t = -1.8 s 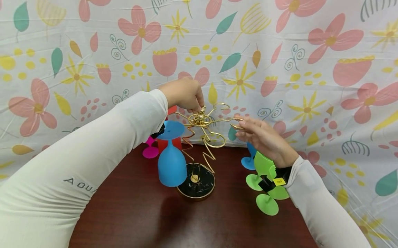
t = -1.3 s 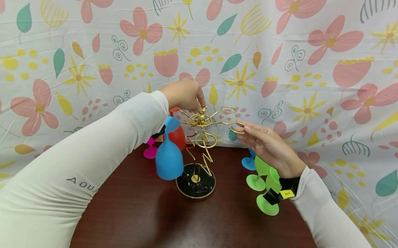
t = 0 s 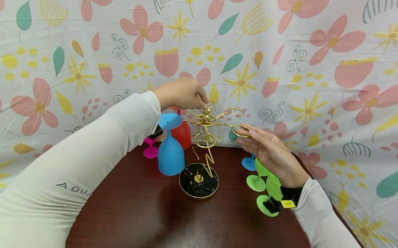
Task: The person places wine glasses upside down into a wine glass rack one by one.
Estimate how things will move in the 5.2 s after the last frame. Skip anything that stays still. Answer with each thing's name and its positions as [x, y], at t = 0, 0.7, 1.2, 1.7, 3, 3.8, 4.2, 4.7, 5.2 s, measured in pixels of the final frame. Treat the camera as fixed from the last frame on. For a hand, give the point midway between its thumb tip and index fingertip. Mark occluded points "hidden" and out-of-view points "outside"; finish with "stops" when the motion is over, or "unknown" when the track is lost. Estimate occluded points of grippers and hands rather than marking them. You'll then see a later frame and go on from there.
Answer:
magenta plastic wine glass: [150, 143] [150, 143] [150, 143] [150, 143] [150, 132] [141, 142] [136, 154] [140, 175] [144, 189]
left hand: [211, 105] [177, 95] [160, 113] [158, 127] [157, 129] [152, 133] [144, 146] [143, 166] [139, 172]
right hand: [251, 129] [247, 138] [234, 157] [223, 183] [213, 204] stops

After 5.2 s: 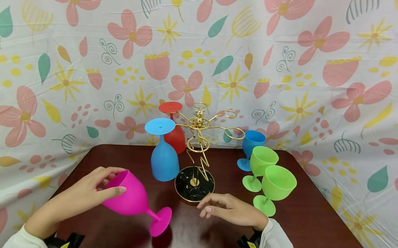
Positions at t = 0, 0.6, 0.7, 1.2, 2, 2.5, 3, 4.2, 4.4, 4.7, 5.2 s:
magenta plastic wine glass: [132, 200] [158, 213] [162, 213] [173, 207] [184, 208] [187, 211] [190, 209] [169, 178] [170, 172] [177, 166] [186, 164]
left hand: [131, 179] [146, 192] [150, 194] [162, 194] [171, 195] [190, 203] [197, 198] [175, 166] [175, 159] [183, 151] [195, 147]
right hand: [210, 209] [206, 212] [205, 212] [198, 206] [200, 198] [196, 193] [196, 193] [239, 146] stops

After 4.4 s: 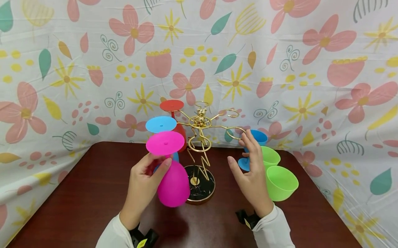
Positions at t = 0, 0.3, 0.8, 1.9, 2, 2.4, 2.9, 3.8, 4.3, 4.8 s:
magenta plastic wine glass: [171, 172] [178, 165] [187, 164] [197, 169] [197, 169] [198, 169] stops
left hand: [176, 159] [184, 151] [196, 146] [204, 159] [205, 160] [206, 160] [201, 159] [189, 122] [206, 105] [211, 109]

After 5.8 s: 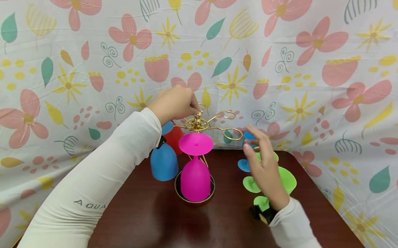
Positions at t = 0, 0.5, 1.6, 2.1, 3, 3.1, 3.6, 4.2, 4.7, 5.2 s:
right hand: [251, 135] [239, 111] [228, 111] [230, 114] [234, 121] [234, 122] [235, 128] [235, 132] stops

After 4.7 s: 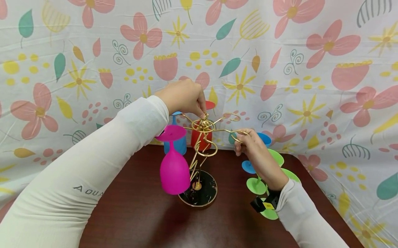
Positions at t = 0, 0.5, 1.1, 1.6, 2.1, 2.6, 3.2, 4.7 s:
left hand: [210, 118] [211, 118] [211, 118] [205, 107] [182, 103] [160, 130] [162, 152] [158, 159]
right hand: [243, 134] [243, 134] [244, 134] [245, 134] [246, 133] [248, 134] [252, 135] [278, 176]

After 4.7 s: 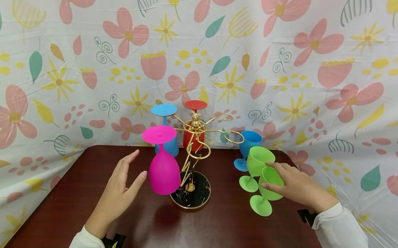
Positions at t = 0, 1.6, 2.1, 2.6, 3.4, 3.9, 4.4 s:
green plastic wine glass: [270, 189] [230, 195] [222, 197] [216, 200] [213, 202] [204, 200] [192, 196]
left hand: [148, 163] [157, 176] [180, 191] [215, 198] [220, 203] [210, 199] [198, 193]
right hand: [270, 174] [244, 176] [229, 186] unknown

